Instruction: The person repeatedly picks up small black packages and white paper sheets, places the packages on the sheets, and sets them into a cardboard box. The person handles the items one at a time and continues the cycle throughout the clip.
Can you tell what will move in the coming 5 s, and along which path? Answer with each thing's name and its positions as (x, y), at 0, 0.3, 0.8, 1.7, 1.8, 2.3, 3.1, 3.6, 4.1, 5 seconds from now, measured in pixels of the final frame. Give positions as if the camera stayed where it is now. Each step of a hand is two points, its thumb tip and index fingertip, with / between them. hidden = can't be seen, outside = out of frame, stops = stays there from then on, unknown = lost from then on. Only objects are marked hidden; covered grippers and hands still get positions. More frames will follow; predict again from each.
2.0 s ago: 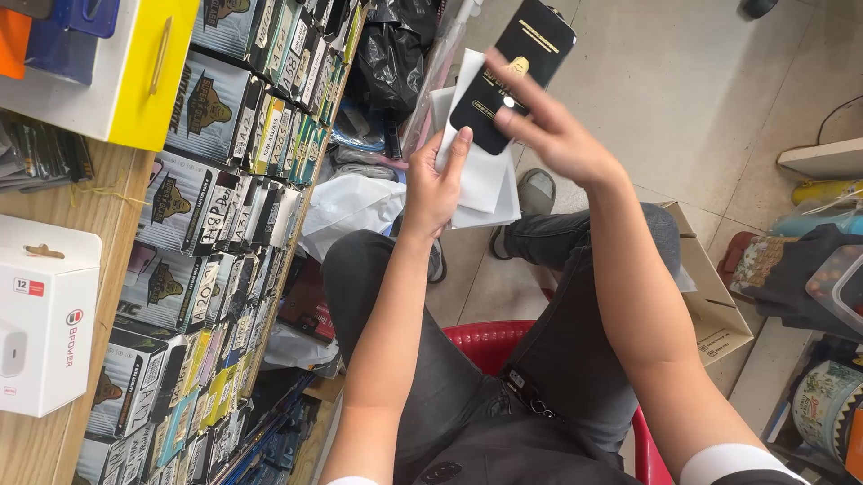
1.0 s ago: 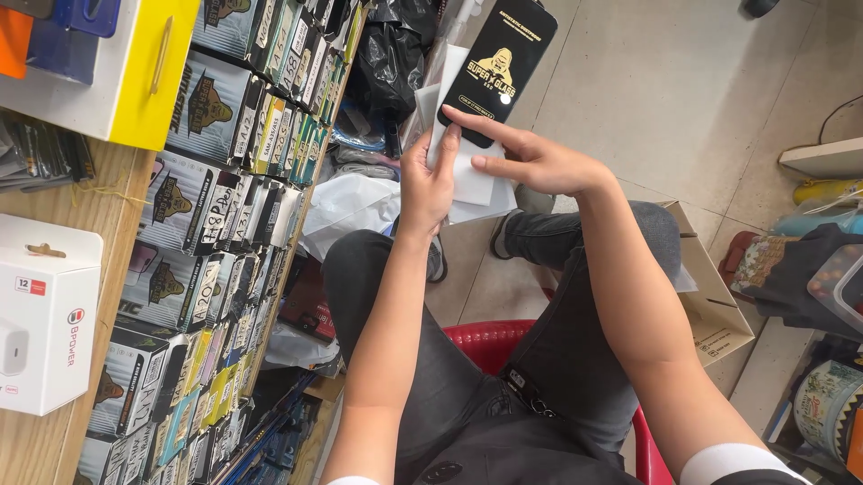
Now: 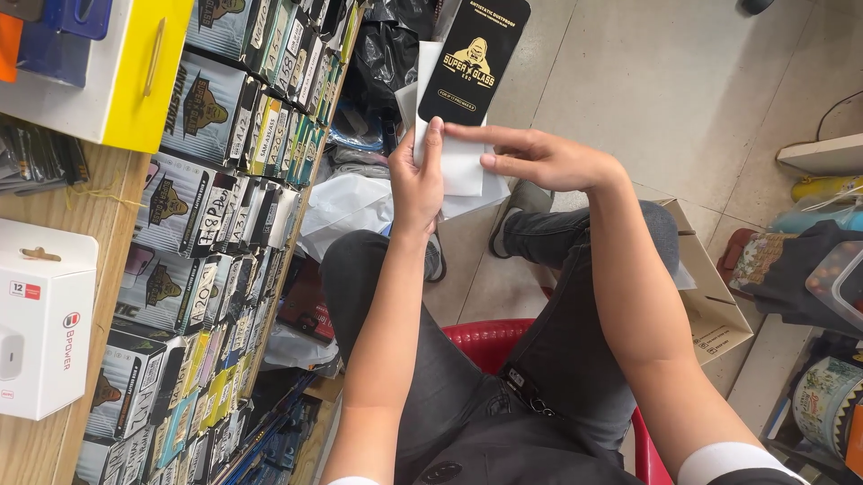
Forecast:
black screen protector with gold logo: (473, 61) (481, 62) (504, 73) (510, 77) (501, 77) (507, 78) (482, 62) (504, 71) (516, 84) (509, 76)
white paper sleeve: (456, 148) (461, 153) (472, 164) (475, 167) (470, 167) (475, 166) (462, 156) (471, 164) (482, 171) (476, 166)
stack of white sleeves: (481, 197) (488, 193) (495, 201) (494, 204) (493, 203) (495, 205) (491, 194) (495, 203) (500, 210) (497, 204)
left hand: (435, 118)/(450, 132) (441, 123)/(457, 122) (460, 129)/(472, 135) (464, 131)/(477, 141) (458, 129)/(462, 154) (469, 125)/(476, 149) (443, 123)/(458, 124) (459, 130)/(471, 136) (473, 137)/(473, 163) (464, 133)/(476, 133)
right hand: (478, 154)/(443, 123) (508, 106)/(476, 111) (501, 107)/(494, 43) (499, 109)/(490, 49) (479, 145)/(455, 94) (541, 60)/(547, 8) (513, 99)/(483, 96) (488, 145)/(458, 102) (555, 48)/outside (549, 54)/(570, 0)

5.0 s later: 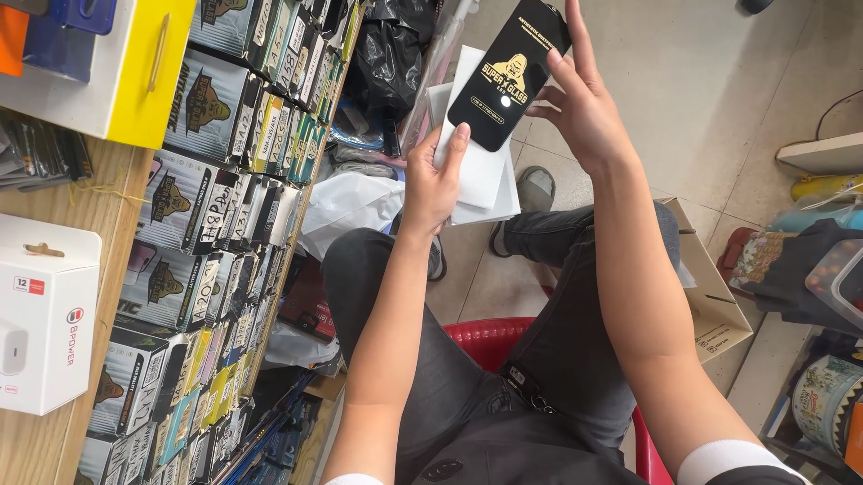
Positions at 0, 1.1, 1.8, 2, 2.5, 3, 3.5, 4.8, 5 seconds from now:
black screen protector with gold logo: (510, 74) (515, 79) (510, 79) (497, 73) (489, 63) (508, 76) (516, 81) (534, 75) (505, 113)
white paper sleeve: (477, 164) (481, 167) (477, 168) (470, 162) (466, 156) (474, 165) (481, 166) (495, 156) (493, 203)
stack of white sleeves: (498, 202) (500, 206) (497, 205) (495, 197) (494, 194) (498, 200) (501, 204) (477, 210) (455, 113)
left hand: (466, 131)/(477, 132) (470, 134)/(473, 158) (470, 122)/(476, 147) (455, 115)/(466, 136) (449, 124)/(464, 124) (462, 128)/(474, 135) (471, 133)/(480, 147) (465, 126)/(486, 122) (461, 126)/(482, 120)
right hand: (550, 53)/outside (516, 88)/(515, 30) (542, 63)/(568, 5) (497, 123)/(482, 66) (514, 103)/(484, 92) (496, 127)/(479, 67) (533, 65)/(527, 21) (539, 71)/(537, 57) (511, 117)/(501, 96)

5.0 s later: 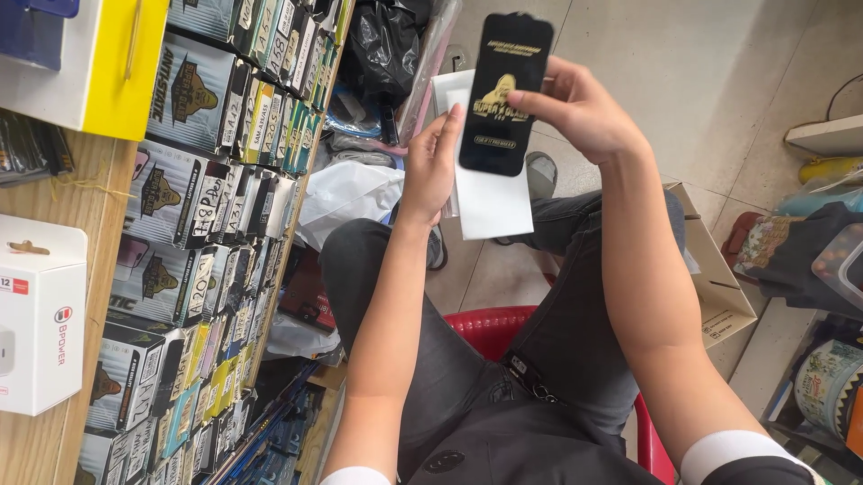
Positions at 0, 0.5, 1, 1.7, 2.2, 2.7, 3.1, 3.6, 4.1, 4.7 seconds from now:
black screen protector with gold logo: (504, 96) (559, 16) (536, 37) (511, 72) (480, 93) (545, 116) hidden hidden hidden hidden
white paper sleeve: (492, 191) (488, 171) (485, 172) (483, 177) (475, 173) (562, 118) (765, 207) (684, 261) stops
stack of white sleeves: (452, 97) (465, 90) (450, 94) (452, 96) (438, 95) (469, 139) (501, 139) (521, 137) (495, 137) (430, 110)
left hand: (458, 110)/(480, 104) (475, 120)/(488, 124) (471, 118)/(483, 131) (474, 120)/(481, 143) (457, 112)/(448, 151) (439, 106)/(479, 112) (467, 111)/(503, 118) (502, 109)/(523, 114) (476, 124)/(498, 114) (459, 127)/(457, 103)
right hand: (510, 100)/(500, 79) (585, 15)/(580, 25) (552, 41)/(544, 33) (532, 61)/(540, 17) (509, 92)/(483, 76) (568, 99)/(569, 75) (780, 215)/(781, 219) (682, 284)/(685, 282) (717, 253)/(724, 250) (502, 50)/(504, 31)

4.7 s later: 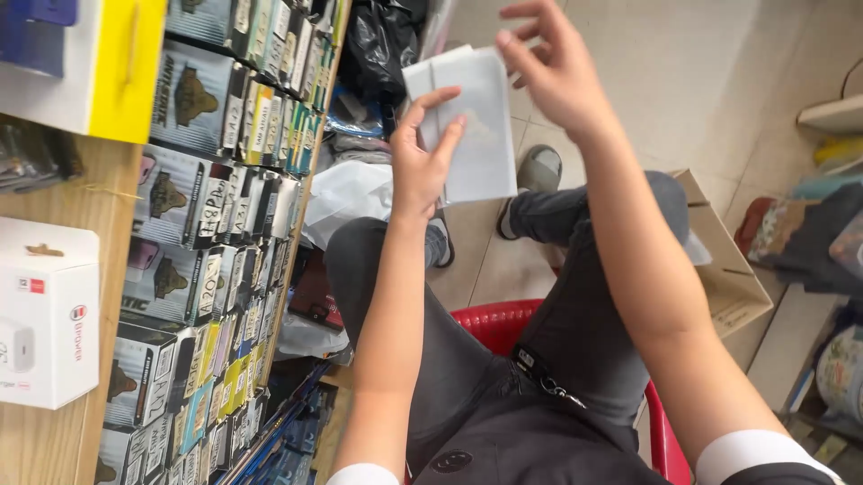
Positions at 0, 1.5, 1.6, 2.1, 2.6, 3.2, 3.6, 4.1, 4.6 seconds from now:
stack of white sleeves: (431, 101) (479, 182) (473, 185) (449, 94) (447, 85) (489, 177) (495, 192) (495, 189) (491, 182)
black screen protector with gold logo: (472, 124) (529, 50) (516, 37) outside (513, 51) (488, 33) (509, 47) (498, 42) (486, 37)
white paper sleeve: (473, 127) (497, 125) (488, 129) (481, 134) (478, 160) (469, 150) (477, 159) (472, 155) (466, 148)
left hand: (461, 117)/(458, 93) (487, 122)/(487, 143) (482, 108)/(485, 138) (472, 110)/(482, 107) (472, 109)/(477, 134) (447, 96)/(460, 115) (467, 112)/(478, 126) (460, 107)/(465, 134) (449, 98)/(458, 124)
right hand: (501, 37)/(502, 19) (549, 16)/(535, 26) (530, 30)/(526, 45) outside (550, 13)/outside (486, 93)/(452, 71) (533, 22)/outside (492, 83)/(459, 62) (481, 113)/(450, 62)

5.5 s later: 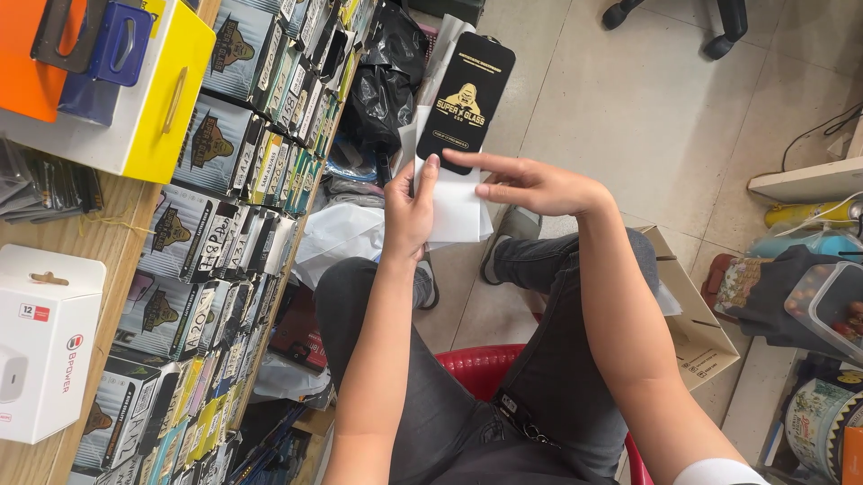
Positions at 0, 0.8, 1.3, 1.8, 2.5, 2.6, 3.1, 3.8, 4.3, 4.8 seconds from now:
stack of white sleeves: (480, 226) (483, 241) (483, 239) (485, 244) (486, 243) (487, 239) (484, 230) (482, 227) (486, 236) (486, 236)
black screen protector with gold logo: (465, 104) (493, 115) (486, 112) (493, 120) (493, 120) (489, 116) (470, 103) (463, 103) (478, 107) (477, 111)
white paper sleeve: (453, 199) (464, 210) (462, 206) (465, 212) (465, 212) (463, 207) (456, 200) (453, 198) (460, 204) (458, 205)
left hand: (432, 151)/(443, 171) (455, 167)/(465, 178) (449, 165)/(459, 178) (456, 169)/(465, 180) (459, 158)/(465, 182) (452, 159)/(460, 183) (437, 158)/(447, 173) (432, 160)/(444, 173) (445, 163)/(457, 173) (443, 157)/(453, 179)
right hand: (477, 189)/(447, 154) (513, 114)/(523, 57) (486, 154)/(458, 129) (490, 139)/(481, 85) (523, 102)/(536, 48) (509, 119)/(518, 62) (487, 168)/(459, 164) (480, 191)/(448, 159) (518, 108)/(505, 71) (473, 192)/(444, 156)

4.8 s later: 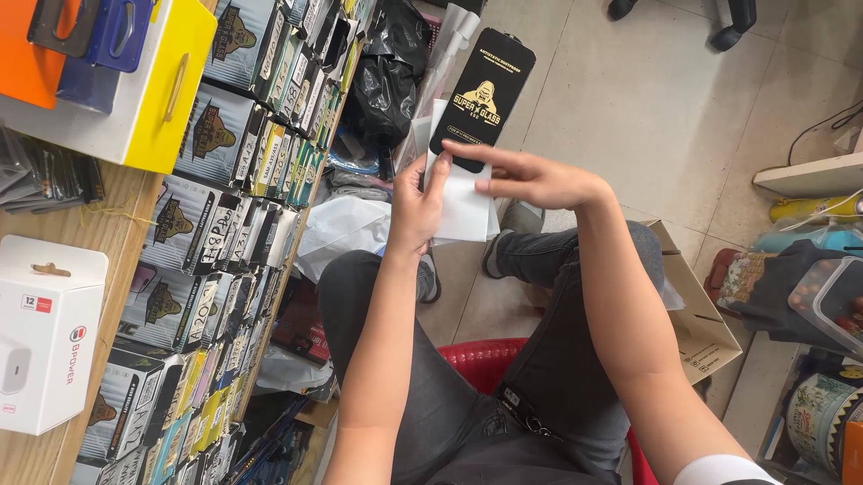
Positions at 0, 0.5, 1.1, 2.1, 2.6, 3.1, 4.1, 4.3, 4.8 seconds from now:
stack of white sleeves: (489, 229) (490, 238) (491, 236) (437, 137) (435, 138) (444, 142) (458, 164) (472, 180) (498, 184)
black screen protector with gold logo: (481, 101) (499, 117) (497, 114) (498, 110) (512, 84) (492, 121) (511, 185) (606, 136) hidden
white paper sleeve: (461, 198) (471, 207) (469, 204) (472, 209) (475, 208) (472, 217) (511, 184) (606, 136) (703, 303)
left hand: (447, 149)/(456, 171) (466, 156)/(470, 180) (459, 161)/(470, 170) (446, 153)/(461, 173) (453, 157)/(467, 158) (460, 160)/(474, 171) (446, 147)/(477, 159) (441, 150)/(477, 158) (476, 156)/(503, 169)
right hand: (477, 184)/(447, 148) (529, 93)/(543, 37) (501, 121)/(478, 95) (510, 120)/(504, 108) (519, 99)/(518, 76) (507, 128)/(522, 62) (541, 135)/(537, 119) (674, 124)/(673, 111) (742, 313)/(743, 310)

